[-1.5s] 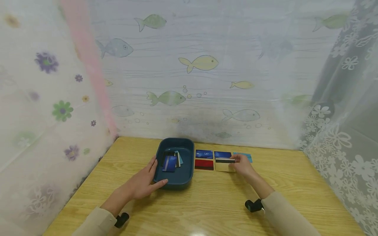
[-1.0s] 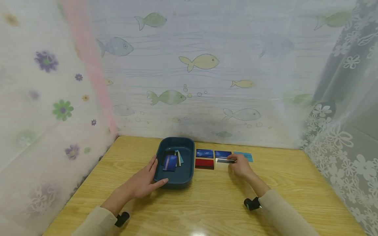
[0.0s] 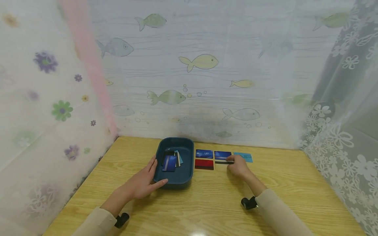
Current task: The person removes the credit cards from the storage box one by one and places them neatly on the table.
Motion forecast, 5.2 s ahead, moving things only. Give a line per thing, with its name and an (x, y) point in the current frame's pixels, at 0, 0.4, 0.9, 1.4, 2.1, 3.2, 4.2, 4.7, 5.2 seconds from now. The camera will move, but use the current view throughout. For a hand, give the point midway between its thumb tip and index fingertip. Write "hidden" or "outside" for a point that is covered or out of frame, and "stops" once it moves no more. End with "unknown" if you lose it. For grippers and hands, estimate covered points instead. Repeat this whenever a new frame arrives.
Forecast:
right hand: (226, 164) (226, 165) (226, 164) (217, 160) (193, 159) (169, 158) (169, 160) (172, 160) (171, 156)

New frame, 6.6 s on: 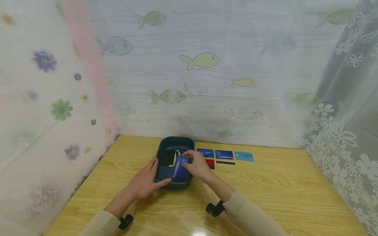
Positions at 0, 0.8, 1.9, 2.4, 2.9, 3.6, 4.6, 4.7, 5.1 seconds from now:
blue card with silver stripe: (182, 168) (187, 169) (199, 167) (213, 168) (231, 168) (249, 166) (247, 168) stops
right hand: (180, 160) (187, 161) (201, 162) (215, 164) (232, 164) (251, 162) (247, 165) stops

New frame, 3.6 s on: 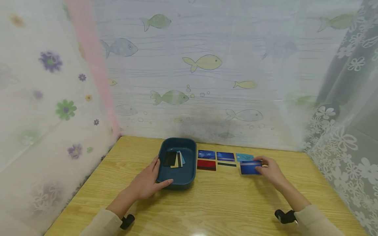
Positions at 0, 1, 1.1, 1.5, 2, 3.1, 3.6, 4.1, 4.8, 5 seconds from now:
right hand: (253, 164) (249, 166) (248, 167) (248, 167) (248, 168) (243, 163) (221, 160) (205, 159) (188, 160) (185, 160)

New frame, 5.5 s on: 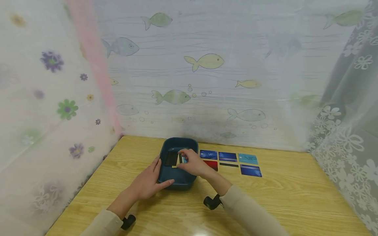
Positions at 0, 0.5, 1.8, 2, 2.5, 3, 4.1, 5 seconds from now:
black card: (171, 159) (171, 159) (172, 159) (172, 159) (174, 158) (174, 156) (179, 156) (188, 169)
right hand: (176, 159) (172, 156) (172, 160) (172, 160) (176, 155) (177, 151) (180, 150) (189, 162)

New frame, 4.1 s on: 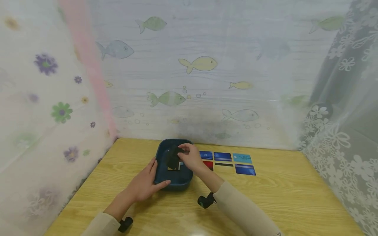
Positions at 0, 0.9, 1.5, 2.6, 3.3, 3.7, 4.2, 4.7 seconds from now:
black card: (175, 157) (184, 169) (188, 169) (197, 165) (208, 167) (207, 174) (205, 176) (204, 177)
right hand: (176, 151) (185, 162) (191, 162) (200, 164) (211, 165) (209, 173) (207, 175) (206, 176)

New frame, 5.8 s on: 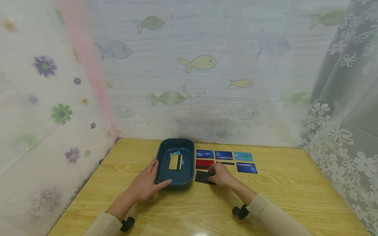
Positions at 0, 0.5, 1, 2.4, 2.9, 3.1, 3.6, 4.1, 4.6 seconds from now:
right hand: (207, 176) (207, 176) (206, 173) (172, 163) (171, 158) (172, 159) (173, 160) (176, 158) (174, 153)

